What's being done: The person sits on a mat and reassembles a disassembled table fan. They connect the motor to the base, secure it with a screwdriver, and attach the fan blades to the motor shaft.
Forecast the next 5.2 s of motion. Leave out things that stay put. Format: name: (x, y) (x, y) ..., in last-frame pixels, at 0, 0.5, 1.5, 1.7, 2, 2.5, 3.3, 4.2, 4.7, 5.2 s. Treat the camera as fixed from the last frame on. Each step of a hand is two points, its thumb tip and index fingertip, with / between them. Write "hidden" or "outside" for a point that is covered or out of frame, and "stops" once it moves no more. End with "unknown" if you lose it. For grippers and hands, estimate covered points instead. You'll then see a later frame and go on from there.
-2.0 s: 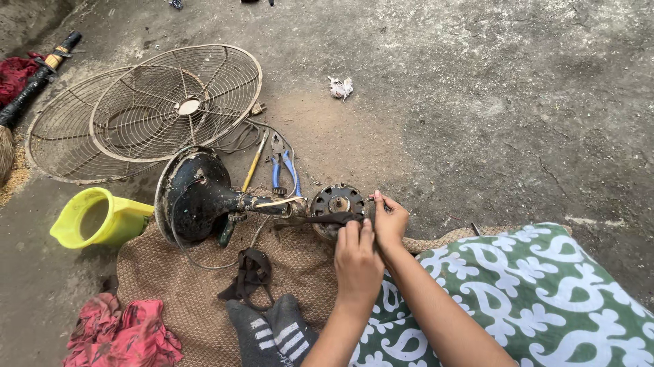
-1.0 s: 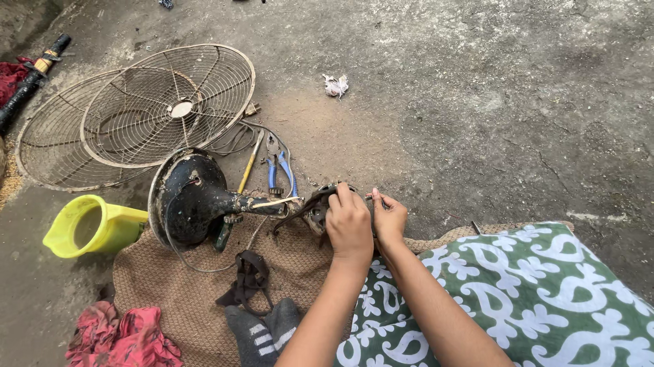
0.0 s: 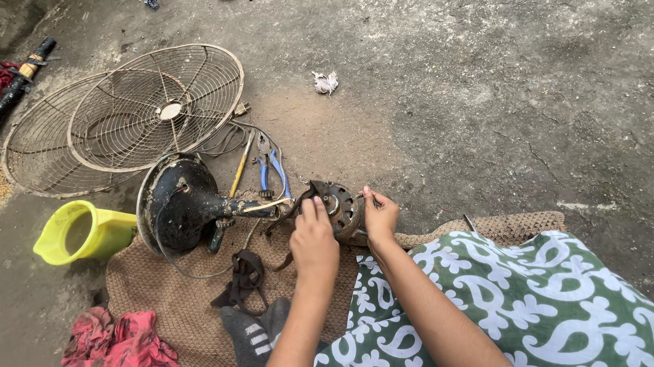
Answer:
black table fan body with motor and base: (245, 209) (250, 208) (246, 210) (247, 209) (247, 209) (250, 201) (260, 180) (256, 181) stops
small dark wiping rag: (309, 198) (327, 213) (294, 221) (308, 203) (309, 228) (287, 214) (332, 197) (322, 179) (301, 202) (298, 187)
left hand: (320, 230)/(313, 201) (362, 191)/(357, 188) (296, 232)/(300, 217) (304, 209)/(311, 197) (306, 250)/(309, 233) (296, 222)/(296, 202) (345, 206)/(345, 192) (332, 183)/(328, 175) (307, 207)/(305, 205) (289, 200)/(288, 183)
right hand: (365, 188)/(362, 193) (359, 197)/(361, 196) (362, 189)/(360, 194) (363, 189)/(360, 194) (366, 188)/(359, 193) (367, 185)/(362, 193) (353, 166)/(351, 170) (354, 164)/(350, 165) stops

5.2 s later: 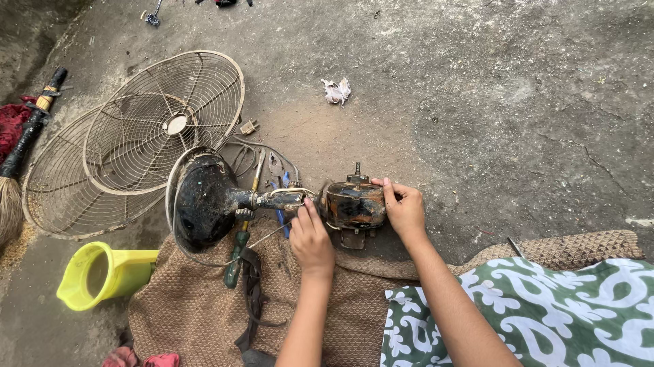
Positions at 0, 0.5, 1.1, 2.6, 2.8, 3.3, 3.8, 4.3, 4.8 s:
black table fan body with motor and base: (272, 201) (273, 201) (276, 199) (219, 238) stops
small dark wiping rag: (319, 208) (325, 205) (324, 223) outside outside outside outside outside outside
yellow plastic mug: (103, 274) (103, 274) (103, 274) (103, 274) (103, 274) (110, 263) (63, 304) outside outside
left hand: (311, 222)/(308, 205) (331, 201)/(328, 196) (320, 227)/(317, 218) outside/(74, 350) outside outside outside outside outside
right hand: (384, 180)/(377, 180) (384, 180)/(376, 179) (383, 182)/(377, 180) outside/(63, 352) (57, 355)/(61, 317) (133, 277)/(134, 274) (107, 303)/(107, 303) outside outside

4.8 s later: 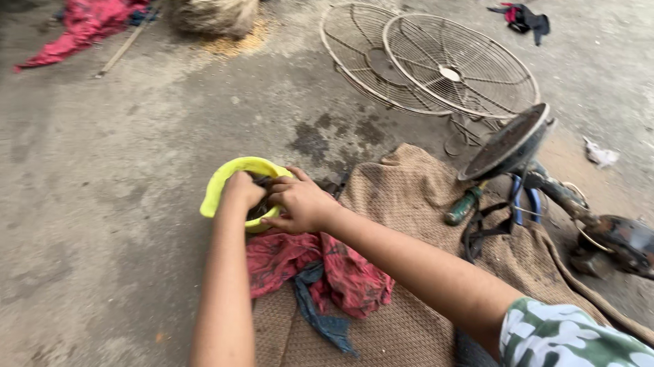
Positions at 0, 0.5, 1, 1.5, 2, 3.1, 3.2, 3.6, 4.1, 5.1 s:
small dark wiping rag: (261, 191) (255, 193) (248, 154) (245, 170) (249, 167) hidden hidden (234, 161) (239, 165) (493, 253)
left hand: (263, 189)/(254, 184) (256, 205)/(249, 191) (254, 143)/(245, 163) (234, 142)/(225, 119) (209, 135)/(218, 171) (194, 131)/(235, 124) (212, 131)/(229, 118) (235, 145)/(238, 156) (237, 148)/(237, 165) (495, 264)/(492, 249)
right hand: (268, 224)/(270, 207) (259, 213)/(262, 200) (269, 145)/(240, 161) (261, 143)/(225, 165) (237, 140)/(231, 139) (228, 132)/(218, 124) (224, 138)/(225, 115) (235, 158)/(251, 128) (248, 172)/(248, 144) outside/(651, 294)

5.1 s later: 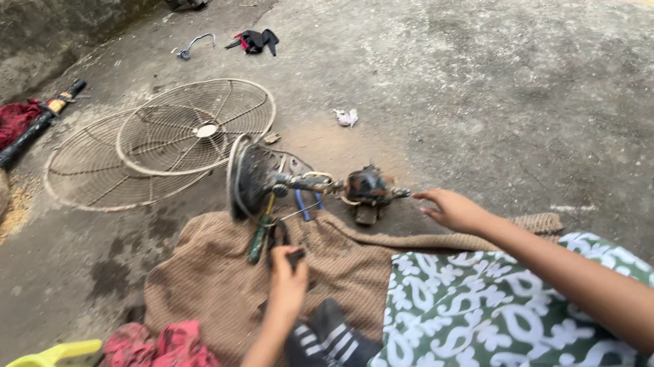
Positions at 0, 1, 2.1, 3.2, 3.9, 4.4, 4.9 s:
black table fan body with motor and base: (309, 183) (316, 167) stops
small dark wiping rag: (294, 258) (348, 175) (370, 181) (370, 183) (358, 169) (353, 162) (347, 182)
left hand: (300, 265)/(292, 255) (355, 177)/(354, 162) (369, 183)/(377, 174) (364, 176)/(367, 166) (358, 167)/(362, 159) (354, 177)/(358, 168) (350, 185)/(350, 177)
right hand: (422, 213)/(415, 197) (410, 188)/(406, 184) (411, 188)/(408, 185) (380, 188)/(381, 150) (380, 184)/(382, 147) (382, 188)/(382, 150) (383, 190)/(386, 150)

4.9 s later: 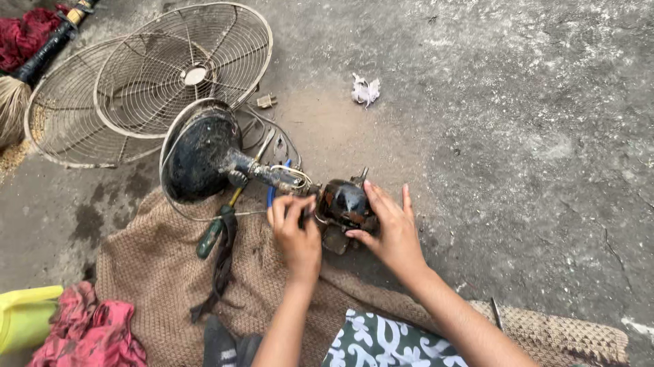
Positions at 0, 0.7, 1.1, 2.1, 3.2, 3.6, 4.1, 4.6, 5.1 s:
black table fan body with motor and base: (272, 176) (277, 178) (277, 176) (259, 231) outside outside (432, 242) (434, 296) (440, 298)
small dark wiping rag: (307, 212) (337, 239) (321, 255) (296, 246) (380, 302) (276, 231) (325, 177) (378, 119) (351, 62)
left hand: (310, 216)/(312, 206) (326, 243)/(336, 232) (320, 253)/(327, 242) (296, 230)/(302, 223) (375, 281)/(378, 271) (271, 207)/(264, 188) unknown
right hand: (349, 236)/(368, 181) (383, 221)/(392, 223) (394, 216)/(396, 228) (387, 218)/(382, 230) (321, 256)/(380, 225) (397, 268)/(465, 191) (523, 139)/(522, 125) (523, 156)/(535, 55) (534, 164)/(515, 67)

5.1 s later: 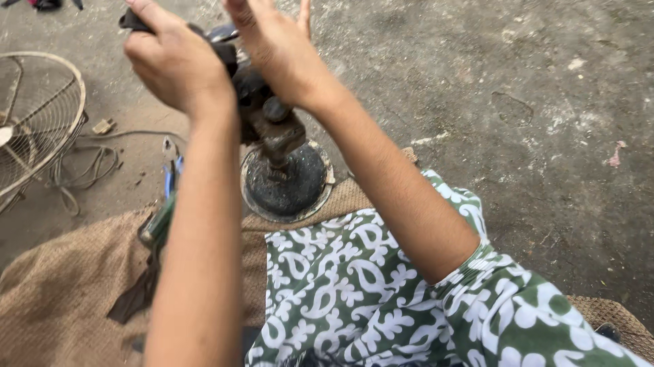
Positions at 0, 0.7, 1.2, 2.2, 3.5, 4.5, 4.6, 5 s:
black table fan body with motor and base: (277, 143) hidden hidden (233, 136) (264, 135) (255, 144) (253, 143) (260, 145)
small dark wiping rag: (138, 20) hidden hidden (230, 58) (302, 130) (283, 136) (278, 158) (273, 157)

